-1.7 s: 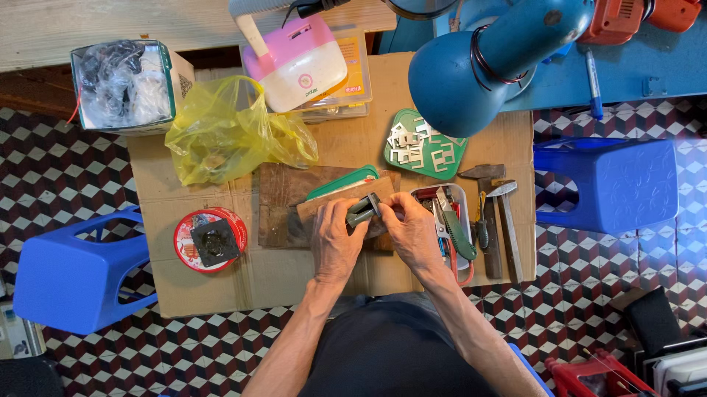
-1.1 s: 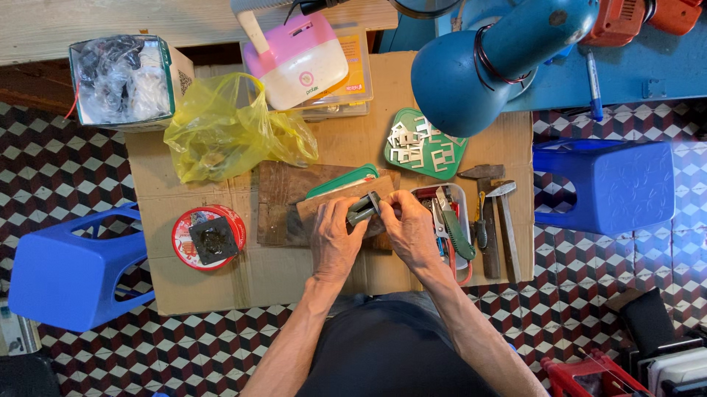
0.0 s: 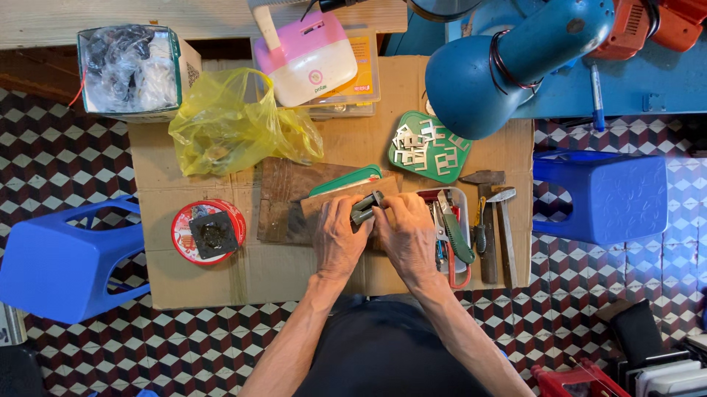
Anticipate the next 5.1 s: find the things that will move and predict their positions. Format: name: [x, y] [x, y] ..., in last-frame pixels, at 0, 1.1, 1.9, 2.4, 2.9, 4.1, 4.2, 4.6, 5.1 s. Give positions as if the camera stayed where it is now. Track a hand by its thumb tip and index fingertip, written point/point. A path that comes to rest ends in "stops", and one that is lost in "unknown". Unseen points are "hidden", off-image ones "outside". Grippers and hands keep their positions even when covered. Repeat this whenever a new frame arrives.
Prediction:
small transformer with laminated metal core: [366, 207] [370, 202] [386, 202] [399, 198] [405, 179] [406, 164] [406, 164] [407, 167] [391, 181]
left hand: [371, 218]/[360, 198] [357, 213]/[343, 186] [388, 216]/[381, 182] [397, 210]/[397, 186] [418, 189]/[407, 169] [396, 149]/[400, 162] [396, 149]/[401, 160] [399, 154]/[387, 157] [390, 190]/[379, 169]
right hand: [377, 212]/[387, 202] [384, 207]/[392, 201] [400, 207]/[396, 201] [409, 193]/[394, 197] [425, 188]/[417, 167] [425, 166]/[414, 155] [425, 166]/[415, 155] [438, 168]/[422, 159] [424, 179]/[411, 173]

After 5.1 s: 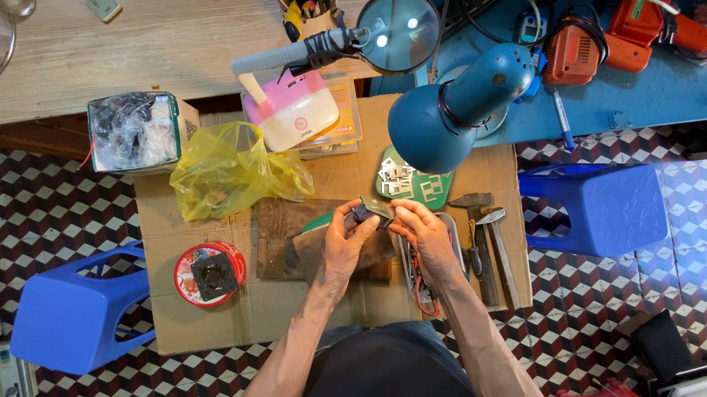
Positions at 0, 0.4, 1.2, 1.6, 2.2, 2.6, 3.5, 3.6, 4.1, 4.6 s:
small transformer with laminated metal core: [373, 213] [354, 234] [357, 245] stops
left hand: [373, 222]/[362, 203] [358, 252]/[349, 224] [351, 248]/[357, 236] [354, 246]/[354, 232] [355, 245]/[354, 236] [355, 240]/[354, 232] stops
right hand: [404, 209]/[392, 204] [377, 229]/[369, 226] [371, 239]/[370, 229] [368, 238]/[372, 231] [368, 236]/[373, 231] [367, 239]/[369, 233] [374, 244]/[378, 235] [372, 244]/[375, 234] [373, 242]/[376, 237] [376, 242]/[379, 239]

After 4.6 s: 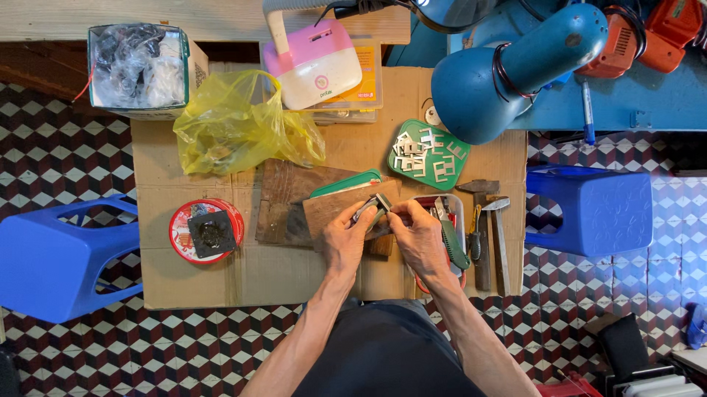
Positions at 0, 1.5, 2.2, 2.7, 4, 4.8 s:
right hand: [390, 215]/[393, 213] [384, 208]/[390, 201] [396, 205]/[399, 202] [385, 210]/[391, 205] [379, 211]/[383, 204] [391, 199]/[390, 199]

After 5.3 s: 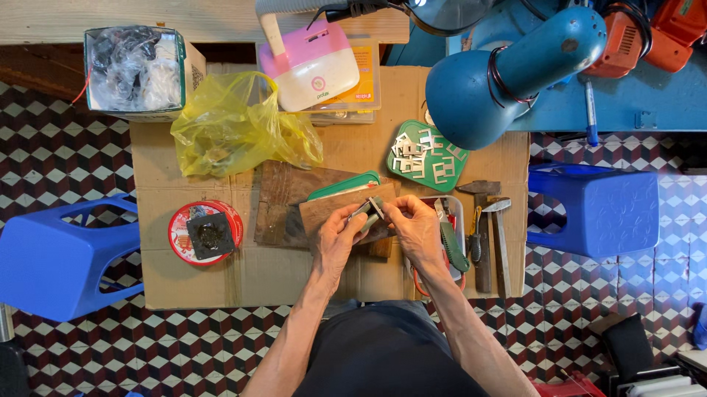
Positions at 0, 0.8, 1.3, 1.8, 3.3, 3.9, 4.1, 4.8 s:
left hand: [360, 217]/[361, 208] [372, 226]/[357, 197] [354, 196]/[351, 193] [376, 192]/[376, 186] stops
right hand: [385, 204]/[386, 208] [393, 200]/[388, 201] [390, 199]/[388, 201] [393, 201]/[397, 198] [390, 203]/[396, 197] [392, 205]/[391, 192] stops

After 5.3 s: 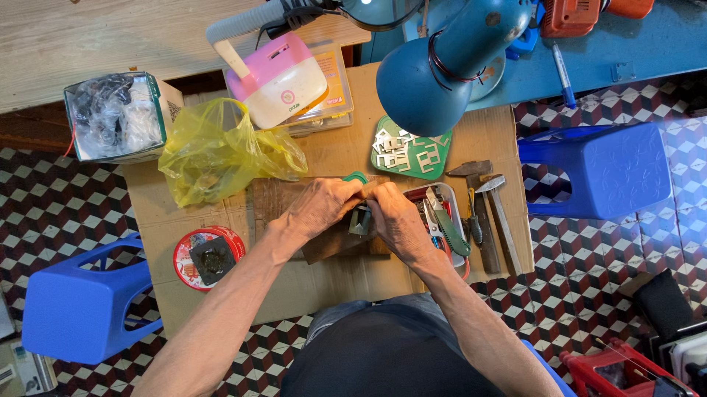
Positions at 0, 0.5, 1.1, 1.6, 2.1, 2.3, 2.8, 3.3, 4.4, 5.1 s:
left hand: [360, 201]/[355, 192] [360, 200]/[352, 193] [360, 200]/[353, 195] [361, 202]/[354, 194] [348, 216]/[341, 203] [365, 228]/[349, 209] [361, 221]/[353, 208] stops
right hand: [370, 204]/[372, 199] [369, 205]/[372, 199] [368, 204]/[372, 200] [368, 203]/[372, 199] [380, 205]/[382, 197] [369, 217]/[378, 203] [370, 221]/[375, 212] [369, 208]/[374, 200] [369, 220]/[374, 214] [373, 220]/[375, 213]

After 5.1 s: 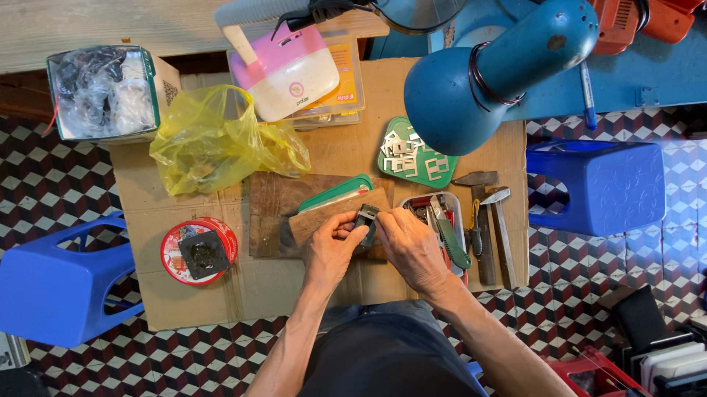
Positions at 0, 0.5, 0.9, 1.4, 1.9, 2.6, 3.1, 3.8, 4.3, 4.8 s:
small transformer with laminated metal core: [366, 223] [365, 223] [365, 223] [365, 223] [365, 224] [374, 229] [386, 231] [372, 227] [361, 224] [366, 232]
left hand: [366, 230]/[357, 215] [363, 232]/[354, 216] [363, 233]/[354, 217] [364, 233]/[355, 218] [364, 234]/[355, 217] [378, 240]/[367, 223] [394, 252]/[371, 219] [388, 248]/[375, 206] [377, 234]/[372, 220] [359, 222]/[374, 220]
right hand: [379, 228]/[382, 222] [381, 229]/[384, 228] [380, 225]/[384, 222] [381, 225]/[385, 221] [381, 225]/[385, 223] [387, 240]/[395, 219] [402, 241]/[411, 203] [415, 226]/[394, 221] [401, 241]/[401, 208] [381, 231]/[385, 207]

